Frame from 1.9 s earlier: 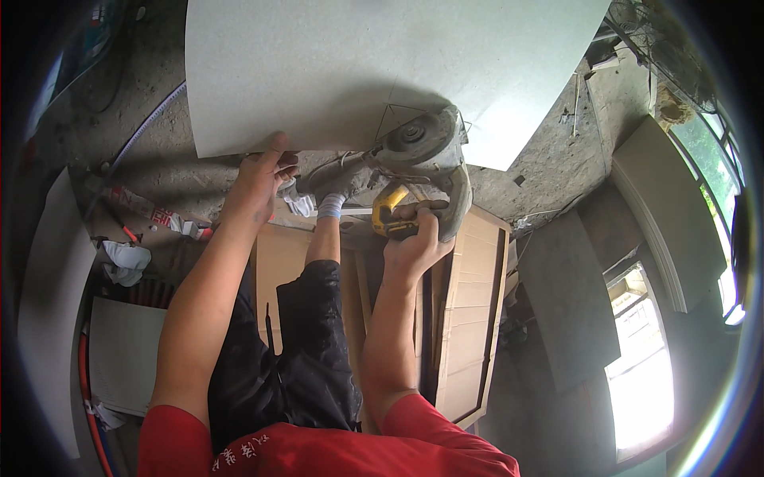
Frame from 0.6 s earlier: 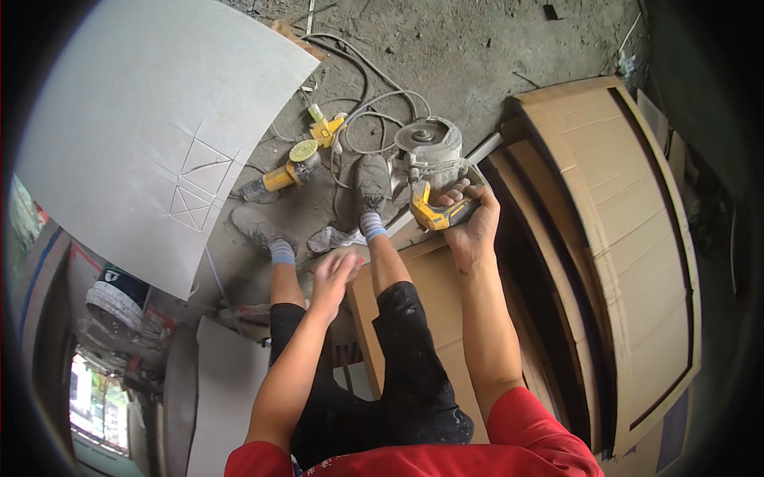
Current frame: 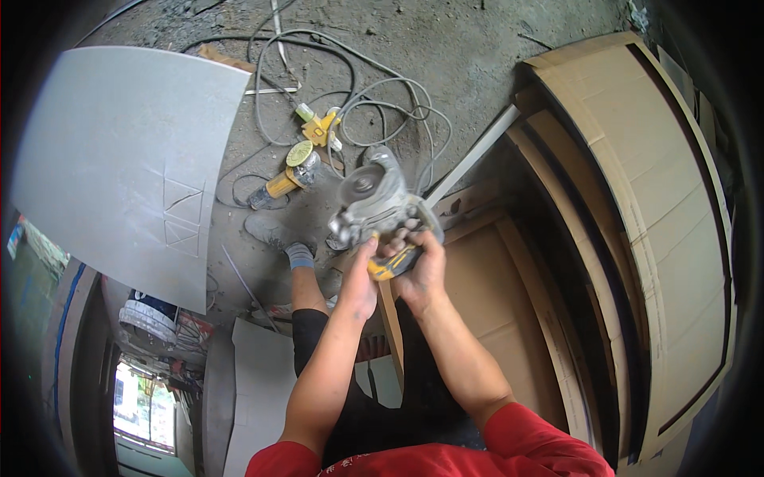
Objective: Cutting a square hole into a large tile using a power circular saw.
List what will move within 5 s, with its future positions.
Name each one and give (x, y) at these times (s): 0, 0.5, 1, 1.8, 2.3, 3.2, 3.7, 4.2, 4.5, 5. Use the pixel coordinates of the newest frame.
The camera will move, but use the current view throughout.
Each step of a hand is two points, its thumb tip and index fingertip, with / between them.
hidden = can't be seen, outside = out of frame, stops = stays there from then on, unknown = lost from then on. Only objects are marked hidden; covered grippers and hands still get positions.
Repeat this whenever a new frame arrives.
yellow and gray circular saw: (382, 212) (323, 215) (342, 188) (367, 73) (387, 46) stops
long narrow tile strip: (460, 169) (460, 169) (496, 177) (593, 196) (534, 190) outside outside (147, 433) (156, 431) (170, 428)
left hand: (371, 247)/(381, 243) (316, 245)/(323, 242) (315, 206)/(330, 212) (361, 76)/(360, 87) (417, 58)/(395, 66) (344, 344)/(334, 333) (331, 349)/(324, 339) (328, 347)/(322, 340) (326, 345)/(321, 340) (321, 344)/(317, 340)
right hand: (410, 233)/(409, 223) (440, 204)/(456, 204) (448, 201)/(449, 202) (478, 249)/(470, 256) (476, 259)/(472, 264) (337, 376)/(322, 347) (351, 392)/(349, 365) (232, 338)/(217, 322) (227, 333)/(211, 322) (241, 329)/(224, 322)

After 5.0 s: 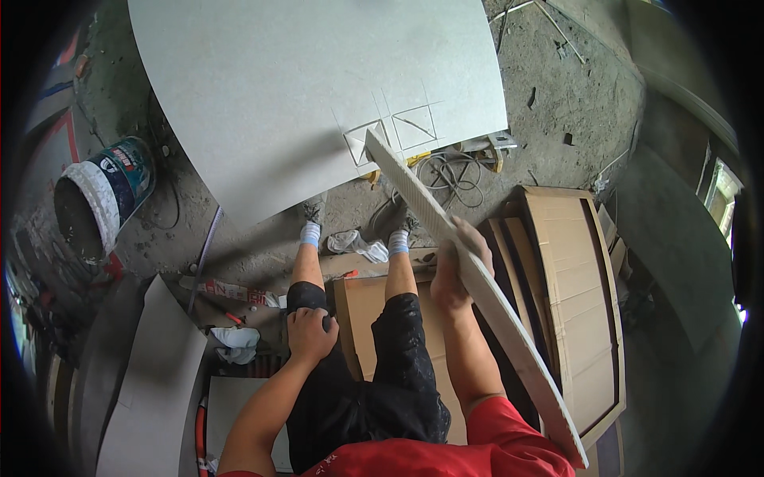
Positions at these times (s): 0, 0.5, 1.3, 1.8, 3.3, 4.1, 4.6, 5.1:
yellow and gray circular saw: (492, 147) (492, 147) (492, 147) (492, 147) (472, 144) (464, 134) (459, 136) (451, 137)
long narrow tile strip: (482, 286) (475, 292) (461, 250) (428, 247) stops
left hand: (333, 321)/(325, 317) (332, 318)/(324, 310) (304, 11)/outside (307, 17)/outside (295, 52)/(259, 2) unknown
right hand: (442, 243)/(455, 228) (460, 253)/(475, 237) (470, 261)/(471, 260) (482, 200)/(463, 197) (469, 202)/(468, 197) (469, 192)/(467, 190) (469, 191)/(467, 186) (475, 193)/(472, 187)

